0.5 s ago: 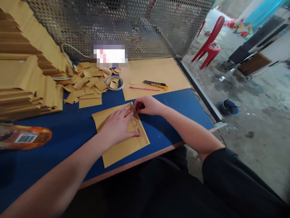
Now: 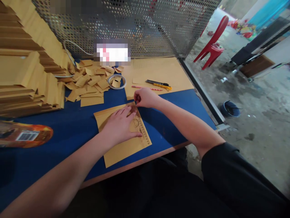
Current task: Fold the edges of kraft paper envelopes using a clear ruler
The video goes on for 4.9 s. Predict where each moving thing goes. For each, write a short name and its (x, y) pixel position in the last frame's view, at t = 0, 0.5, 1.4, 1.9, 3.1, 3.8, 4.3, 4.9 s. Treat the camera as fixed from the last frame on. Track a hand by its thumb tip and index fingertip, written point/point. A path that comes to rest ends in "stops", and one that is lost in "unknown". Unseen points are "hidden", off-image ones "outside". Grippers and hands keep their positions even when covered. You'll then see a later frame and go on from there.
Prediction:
kraft paper envelope: (123, 135) (123, 135) (122, 134) (122, 133) (124, 131) (126, 129) (128, 131) (130, 134)
clear plastic ruler: (139, 125) (139, 124) (139, 124) (139, 123) (115, 131) (107, 130) (106, 140) (134, 161)
left hand: (141, 134)/(136, 112) (141, 133)/(136, 111) (141, 132)/(138, 112) (139, 131)/(136, 111) (128, 110)/(125, 103) (118, 109)/(116, 101) (113, 117)/(109, 104) (134, 127)/(132, 125)
right hand: (139, 105)/(135, 103) (137, 98)/(135, 97) (142, 114)/(140, 118) (149, 129)/(147, 134) (153, 96)/(146, 94) (146, 132)/(138, 126) unknown

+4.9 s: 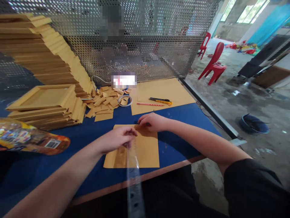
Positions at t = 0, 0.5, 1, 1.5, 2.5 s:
kraft paper envelope: (134, 147) (132, 149) (132, 152) (133, 148) (135, 137)
clear plastic ruler: (134, 176) (144, 147) (142, 141) (139, 135) (140, 131)
left hand: (136, 139)/(135, 138) (136, 136)/(137, 137) (122, 124)/(129, 120) (134, 129)/(138, 128) (135, 133)/(144, 131)
right hand: (146, 126)/(141, 130) (149, 165)/(146, 152) (150, 148)/(147, 145) (150, 138)/(143, 134) (159, 126)/(163, 127)

